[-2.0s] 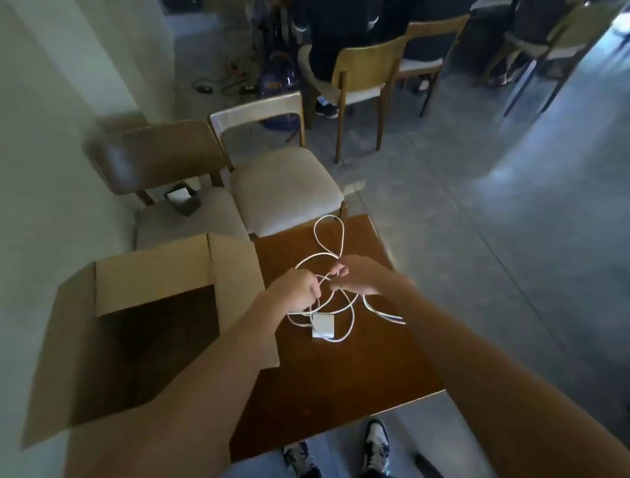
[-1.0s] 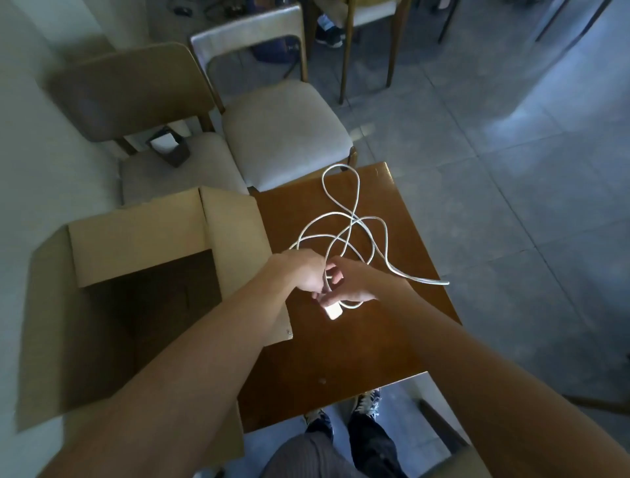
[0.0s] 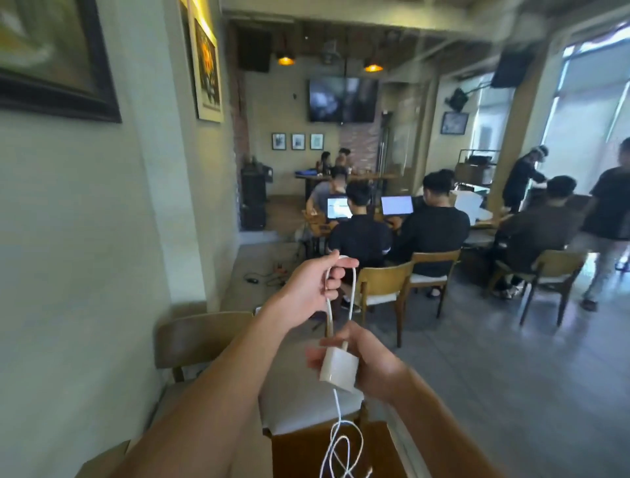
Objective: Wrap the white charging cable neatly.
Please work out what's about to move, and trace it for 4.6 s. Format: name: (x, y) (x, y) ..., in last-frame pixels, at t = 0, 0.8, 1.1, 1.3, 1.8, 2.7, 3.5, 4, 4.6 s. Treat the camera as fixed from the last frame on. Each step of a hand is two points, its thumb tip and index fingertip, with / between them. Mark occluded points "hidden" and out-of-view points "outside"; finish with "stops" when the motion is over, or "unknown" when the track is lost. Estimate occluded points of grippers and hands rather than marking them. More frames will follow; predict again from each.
white charging cable with plug adapter: (339, 355) (356, 345) (354, 345) (359, 328) (349, 325) (345, 337) (354, 320) (337, 303) (328, 316)
left hand: (336, 254)/(356, 267) (337, 286)/(354, 298) (344, 289)/(344, 266) (341, 288)/(346, 301) (350, 243)/(344, 275) (330, 326)/(324, 298) (362, 257)/(366, 278) (351, 242)/(354, 242) (345, 247)/(348, 261)
right hand: (335, 336)/(317, 343) (352, 301)/(349, 311) (363, 308)/(360, 310) (371, 286)/(365, 297) (337, 299)/(338, 336) (338, 310)/(336, 319) (348, 297)/(338, 339) (340, 309)/(332, 312) (337, 323)/(332, 345)

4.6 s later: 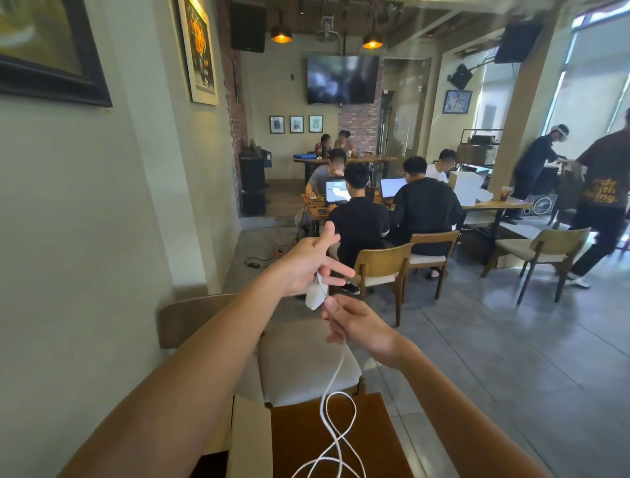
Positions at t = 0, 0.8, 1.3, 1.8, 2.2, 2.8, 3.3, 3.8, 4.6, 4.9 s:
white charging cable with plug adapter: (318, 292) (331, 309) (314, 317) (311, 301) (307, 297) (307, 350) (306, 318) (302, 298) (301, 333) (299, 304)
left hand: (334, 224)/(339, 239) (347, 287)/(363, 302) (337, 294)/(344, 293) (317, 258)/(327, 260) (303, 256)/(322, 258) (323, 313)/(336, 332) (297, 273)/(323, 280) (295, 251)/(320, 254) (272, 263)/(329, 298) (263, 243)/(314, 270)
right hand: (326, 298)/(322, 319) (343, 292)/(349, 306) (331, 271)/(319, 285) (323, 291)/(325, 298) (316, 328)/(314, 342) (324, 303)/(314, 313) (313, 300)/(308, 306) (313, 336)/(304, 364) (298, 299)/(297, 320) (303, 337)/(300, 362)

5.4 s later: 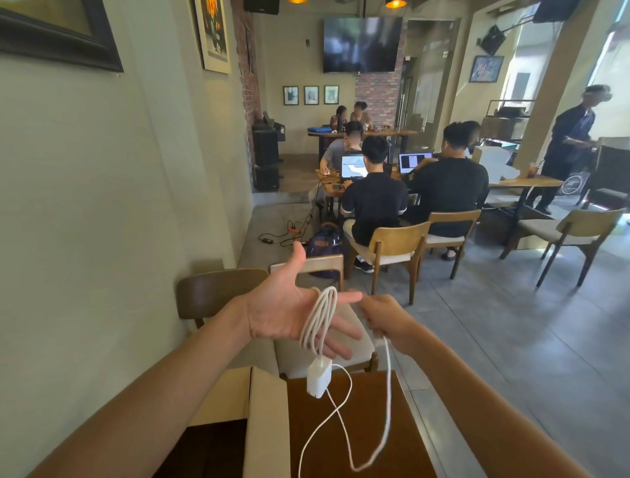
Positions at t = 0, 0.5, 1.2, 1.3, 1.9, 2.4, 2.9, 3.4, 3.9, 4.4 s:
white charging cable with plug adapter: (319, 330) (320, 298) (318, 333) (323, 332) (327, 284) (316, 314) (320, 305) (324, 287) (319, 325) (322, 293)
left hand: (307, 245)/(368, 302) (294, 230)/(347, 266) (314, 253)/(357, 310) (321, 256)/(354, 309) (296, 220)/(343, 257) (313, 235)/(352, 296) (313, 235)/(353, 290) (305, 214)/(348, 265) (318, 251)/(356, 313) (331, 249)/(350, 279)
right hand: (350, 292)/(351, 311) (323, 281)/(320, 303) (338, 297)/(343, 306) (335, 275)/(342, 289) (333, 303)/(329, 318) (336, 291)/(334, 306) (323, 271)/(324, 291) (326, 318)/(326, 344) (333, 270)/(334, 291) (319, 287)/(307, 312)

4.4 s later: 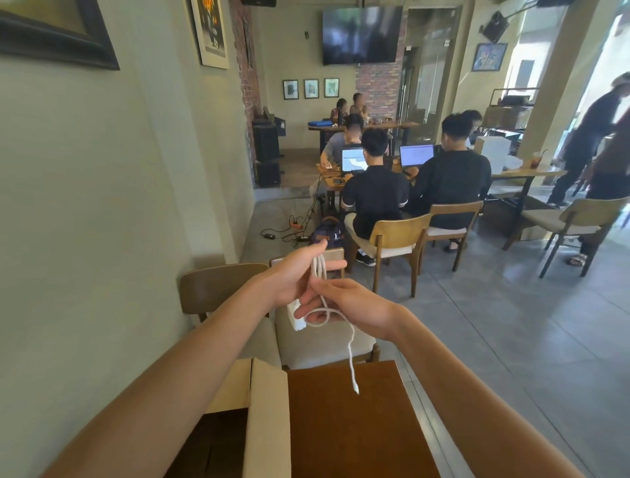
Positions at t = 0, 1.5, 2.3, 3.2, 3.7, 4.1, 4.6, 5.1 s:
white charging cable with plug adapter: (316, 284) (303, 309) (311, 279) (305, 303) (320, 292) (326, 300) (325, 284) (335, 267)
left hand: (324, 241)/(344, 270) (330, 287)/(353, 293) (297, 233)/(329, 258) (304, 256)/(328, 285) (326, 254)/(346, 277) (338, 256)/(326, 277) (333, 233)/(317, 263) (337, 264)/(337, 274)
right hand: (313, 278)/(301, 303) (326, 285)/(327, 297) (311, 289)/(300, 293) (324, 271)/(312, 287) (304, 316)/(323, 304) (305, 318)/(318, 268) (315, 281)/(301, 276) (331, 276)/(316, 273)

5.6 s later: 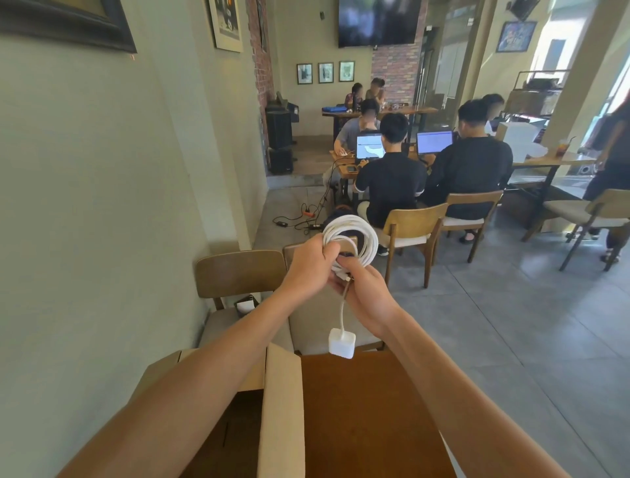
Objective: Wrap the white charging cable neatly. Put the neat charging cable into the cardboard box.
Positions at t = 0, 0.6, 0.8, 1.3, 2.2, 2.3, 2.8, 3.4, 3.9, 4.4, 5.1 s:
white charging cable with plug adapter: (349, 250) (350, 240) (347, 251) (355, 261) (302, 280) (291, 289) (205, 344) (201, 374) (199, 428) (203, 451) (212, 459)
left hand: (331, 241)/(337, 249) (331, 227)/(333, 243) (327, 238)/(332, 255) (334, 251)/(338, 273) (287, 262)/(298, 299) (277, 276)/(284, 301) (194, 333)/(207, 333) (200, 387)/(203, 378) (190, 436)/(200, 430) (191, 441)/(191, 458) (184, 463)/(186, 468)
right hand: (337, 256)/(324, 251) (349, 320)/(349, 322) (346, 315)/(352, 303) (364, 265)/(354, 253) (321, 277)/(293, 281) (300, 276)/(270, 284) (192, 324)/(183, 337) (186, 367)/(189, 372) (183, 439)/(197, 436) (208, 473)/(217, 435) (203, 477)/(214, 448)

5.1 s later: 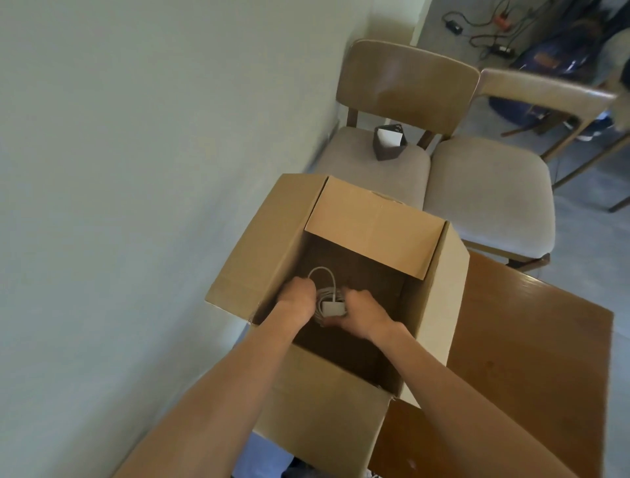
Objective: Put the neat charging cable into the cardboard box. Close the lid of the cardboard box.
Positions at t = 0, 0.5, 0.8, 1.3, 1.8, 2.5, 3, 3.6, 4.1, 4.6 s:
brown cardboard box: (345, 313) (345, 313) (345, 313) (345, 313) (364, 313) (351, 286) (359, 283) (360, 289) (370, 286) (365, 285)
left hand: (302, 292)/(301, 295) (302, 292)/(302, 292) (306, 290)/(306, 287) (265, 336)/(257, 304) (269, 301)/(264, 285) (294, 270)/(294, 259) (295, 261)/(246, 222) (300, 248)/(286, 219) (369, 282)/(366, 247) (377, 307)/(375, 249)
right hand: (322, 323)/(334, 295) (322, 318)/(338, 285) (328, 314)/(325, 288) (283, 344)/(277, 315) (301, 371)/(301, 330) (333, 357)/(336, 297) (310, 361)/(306, 285) (313, 364)/(302, 287) (407, 317)/(413, 286) (420, 314)/(462, 321)

